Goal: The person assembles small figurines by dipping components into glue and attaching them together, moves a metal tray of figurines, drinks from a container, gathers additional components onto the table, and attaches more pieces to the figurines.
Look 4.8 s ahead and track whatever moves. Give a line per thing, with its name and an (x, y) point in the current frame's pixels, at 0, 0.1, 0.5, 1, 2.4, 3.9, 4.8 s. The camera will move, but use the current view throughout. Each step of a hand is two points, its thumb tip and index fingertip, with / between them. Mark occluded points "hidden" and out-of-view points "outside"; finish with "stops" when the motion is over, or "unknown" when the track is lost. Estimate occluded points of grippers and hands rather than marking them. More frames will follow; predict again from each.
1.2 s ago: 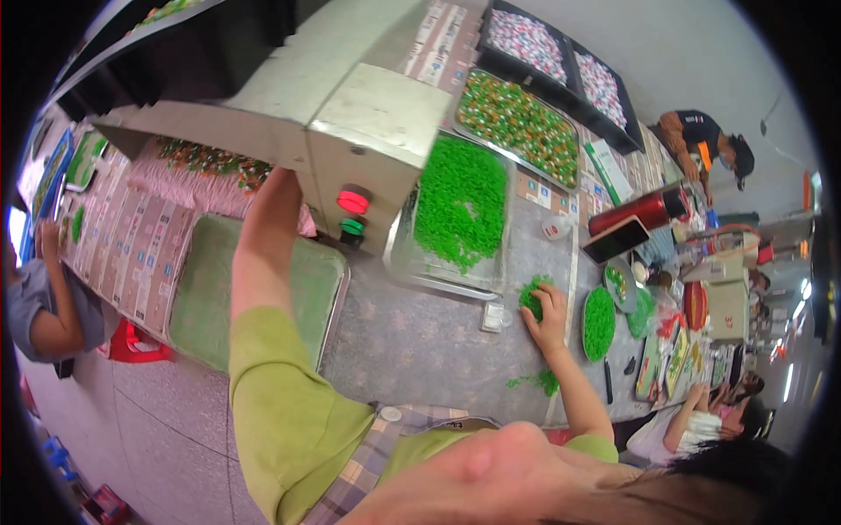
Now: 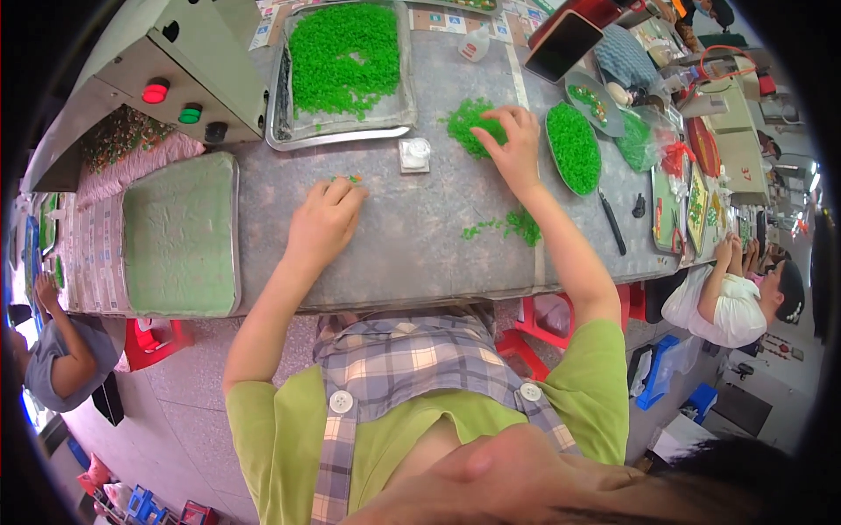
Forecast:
bunch of green, white and orange figurines: (346, 181) (348, 183) (340, 201) (356, 212) (354, 214) (329, 210) (329, 210)
small pile of green plastic pieces: (519, 226) (519, 226) (519, 226) (519, 226) (478, 223) (439, 226) (439, 226)
left hand: (354, 205)/(361, 193) (361, 212)/(365, 198) (364, 242)/(372, 204) (350, 248)/(356, 205) (351, 227)/(349, 197) (343, 176)/(343, 162) (423, 220)/(425, 209)
right hand: (478, 129)/(488, 115) (482, 127)/(491, 113) (474, 140)/(485, 106) (544, 161)/(539, 153) (482, 264)/(479, 210) (459, 200)/(462, 192) (447, 214)/(444, 199)

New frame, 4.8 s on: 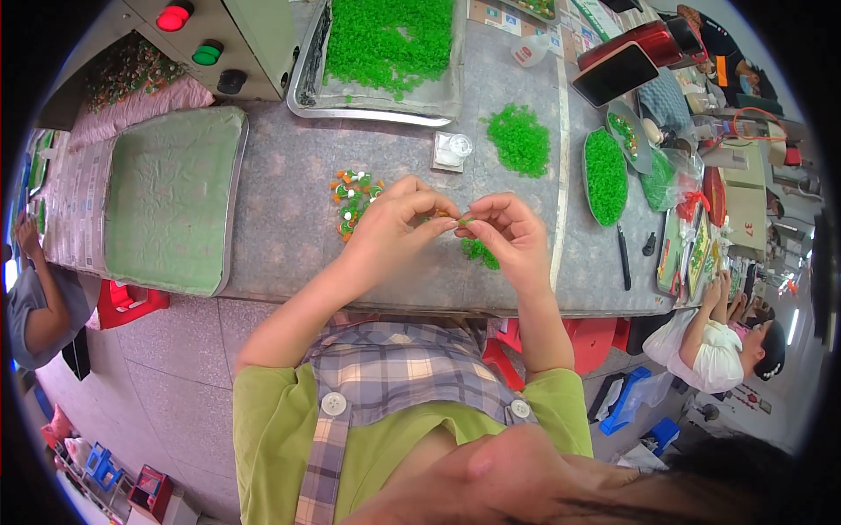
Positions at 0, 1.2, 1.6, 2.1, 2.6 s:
small green, white and orange figurine: (444, 219) (424, 194) (425, 192) (436, 198) (444, 212)
tiny green plastic piece: (464, 220) (475, 147) (476, 147) (489, 185) (458, 212)
left hand: (447, 224)/(451, 212) (430, 212)/(435, 177) (428, 208)/(432, 169) (432, 211)/(441, 172) (443, 230)/(449, 190)
right hand: (474, 223)/(473, 206) (482, 147)/(487, 145) (483, 152)/(489, 148) (492, 172)/(495, 170) (463, 213)/(466, 209)

